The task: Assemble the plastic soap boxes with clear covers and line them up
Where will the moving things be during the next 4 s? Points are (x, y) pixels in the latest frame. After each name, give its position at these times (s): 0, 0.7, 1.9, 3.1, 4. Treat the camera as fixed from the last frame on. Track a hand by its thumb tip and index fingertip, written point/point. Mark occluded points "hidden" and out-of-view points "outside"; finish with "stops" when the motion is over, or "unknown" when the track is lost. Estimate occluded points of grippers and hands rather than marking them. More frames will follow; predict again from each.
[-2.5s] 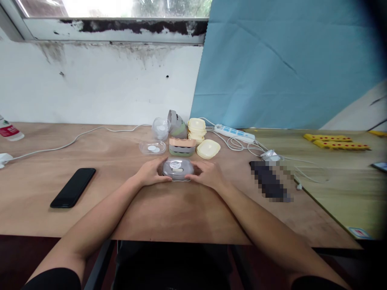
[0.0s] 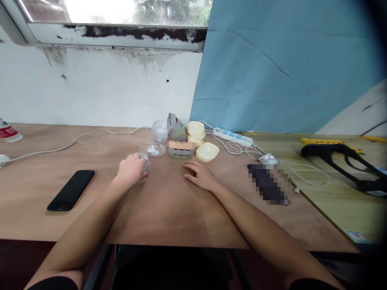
clear soap box cover: (143, 163) (109, 145) stops
gray soap box with cream base: (144, 167) (109, 149) stops
cream soap box base: (207, 151) (207, 151) (204, 143) (174, 176) (174, 176)
pink slotted soap tray: (181, 146) (181, 146) (181, 146) (181, 146) (183, 138)
left hand: (146, 174)/(146, 165) (115, 151)/(114, 143) (165, 171)/(167, 154) (170, 190)/(172, 162) (170, 178)/(170, 159)
right hand: (185, 175)/(182, 166) (185, 176)/(182, 166) (209, 157)/(209, 156) (185, 166)/(187, 154) (194, 151)/(193, 148)

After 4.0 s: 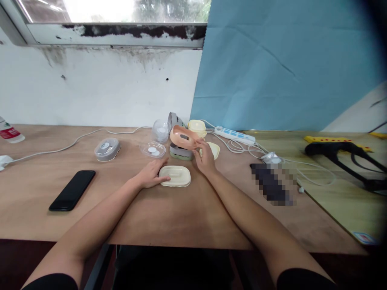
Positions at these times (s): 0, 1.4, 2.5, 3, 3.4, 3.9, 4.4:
cream soap box base: (175, 176) (175, 180) (175, 185) (173, 183) stops
pink slotted soap tray: (184, 138) (173, 162) (175, 174) (174, 171) stops
left hand: (170, 179)/(170, 158) (169, 174)/(161, 152) (165, 188)/(166, 166) (166, 184)/(166, 163) (165, 185)/(166, 163) (165, 185)/(167, 164) (150, 157)/(152, 153)
right hand: (195, 151)/(194, 147) (183, 173)/(181, 148) (184, 189)/(178, 163) (182, 185)/(178, 159) (182, 185)/(177, 159) (180, 187)/(177, 160) (180, 182)/(177, 161)

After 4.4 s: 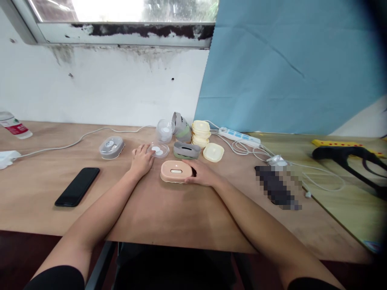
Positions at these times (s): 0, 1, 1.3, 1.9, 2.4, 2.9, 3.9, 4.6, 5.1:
pink slotted soap tray: (176, 171) (176, 174) (176, 174) (176, 171) (176, 170) (176, 171) (174, 170) (143, 164) (128, 150)
clear soap box cover: (155, 148) (174, 165) (176, 160) (176, 164) (176, 167) (176, 168) (174, 167) (142, 160) (127, 147)
left hand: (153, 156)/(155, 152) (167, 170)/(170, 162) (166, 167)/(165, 152) (174, 181)/(168, 149) (172, 181)/(170, 155) (172, 179)/(172, 157) (171, 181)/(175, 162) (137, 172)/(144, 155) (136, 155)/(125, 143)
right hand: (183, 182)/(181, 161) (185, 169)/(181, 162) (190, 164)/(191, 150) (188, 164)/(187, 152) (186, 164)/(186, 161) (185, 164)/(186, 162) (179, 180)/(180, 155) (179, 178)/(179, 160) (183, 168)/(182, 161)

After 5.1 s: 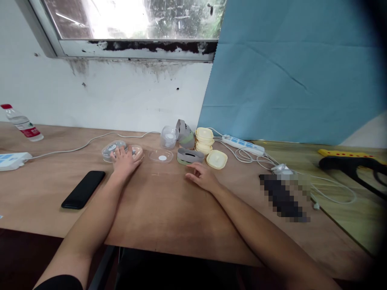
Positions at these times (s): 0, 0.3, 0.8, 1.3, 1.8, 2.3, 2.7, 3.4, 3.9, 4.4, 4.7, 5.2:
cream soap box base: (216, 160) (216, 160) (221, 157) (192, 153) (182, 176) (185, 187) (185, 187) (185, 187) (185, 187) (185, 187) (185, 191) (183, 190)
gray slotted soap tray: (190, 155) (190, 155) (190, 155) (190, 155) (190, 155) (193, 155) (192, 154) (185, 172) (184, 174) (183, 179) stops
left hand: (141, 159)/(131, 147) (161, 164)/(162, 155) (172, 179)/(173, 173) (166, 168)/(168, 154) (170, 172)/(171, 173) (171, 174)/(173, 173) (170, 173)/(171, 170) (171, 181)/(169, 158) (172, 186)/(172, 158) (171, 193)/(174, 169) (171, 194)/(174, 170) (171, 192)/(174, 167)
right hand: (186, 174)/(186, 166) (204, 158)/(202, 156) (210, 163)/(212, 165) (200, 171)/(198, 168) (193, 165)/(194, 170) (197, 163)/(198, 162) (197, 162)/(199, 159) (198, 170)/(193, 162) (192, 169)/(188, 167) (191, 172)/(188, 173) stops

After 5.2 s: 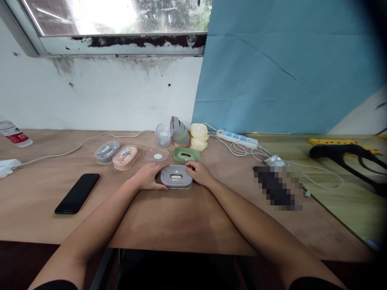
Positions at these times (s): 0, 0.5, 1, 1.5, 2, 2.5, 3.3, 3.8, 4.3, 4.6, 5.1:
clear soap box cover: (157, 155) (157, 155) (157, 155) (157, 155) (157, 155) (157, 155) (175, 169) (177, 167) (175, 167) (176, 169) (176, 172)
left hand: (167, 190)/(170, 165) (168, 188)/(170, 163) (168, 188)/(170, 163) (168, 189)/(169, 164) (163, 169)/(163, 157) (153, 161)/(152, 159) (170, 178)/(164, 159) (172, 181)/(162, 153) (170, 184)/(167, 155) (171, 184)/(171, 160) (170, 185)/(172, 162)
right hand: (186, 168)/(184, 169) (186, 166)/(181, 166) (186, 165)/(181, 166) (185, 167)/(181, 167) (185, 167)/(181, 167) (184, 167)/(181, 167) (183, 172)/(188, 153) (182, 176)/(189, 150) (178, 180)/(184, 157) (182, 180)/(187, 162) (185, 185)/(183, 164)

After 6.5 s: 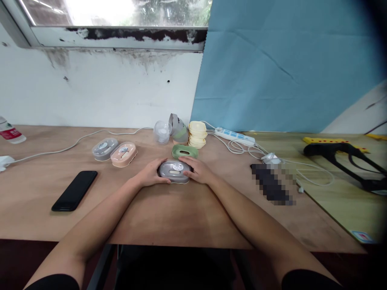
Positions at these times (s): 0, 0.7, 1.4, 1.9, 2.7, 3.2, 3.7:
gray slotted soap tray: (175, 172) (170, 167) (153, 155) (147, 152) (137, 148) (132, 149) (132, 149)
clear soap box cover: (175, 169) (170, 163) (153, 151) (147, 148) (137, 144) (132, 146) (132, 146)
cream soap box base: (197, 127) (197, 127) (197, 127) (197, 127) (196, 128) (186, 139) (178, 173)
left hand: (171, 183)/(168, 158) (167, 175)/(168, 161) (155, 158)/(152, 152) (150, 157)/(146, 148) (143, 152)/(137, 145) (158, 159)/(144, 138) (171, 189)/(176, 167)
right hand: (182, 172)/(177, 159) (179, 174)/(177, 155) (184, 165)/(183, 156) (208, 142)/(208, 139) (199, 131)/(197, 131) (201, 144)/(199, 146) (194, 159)/(194, 163)

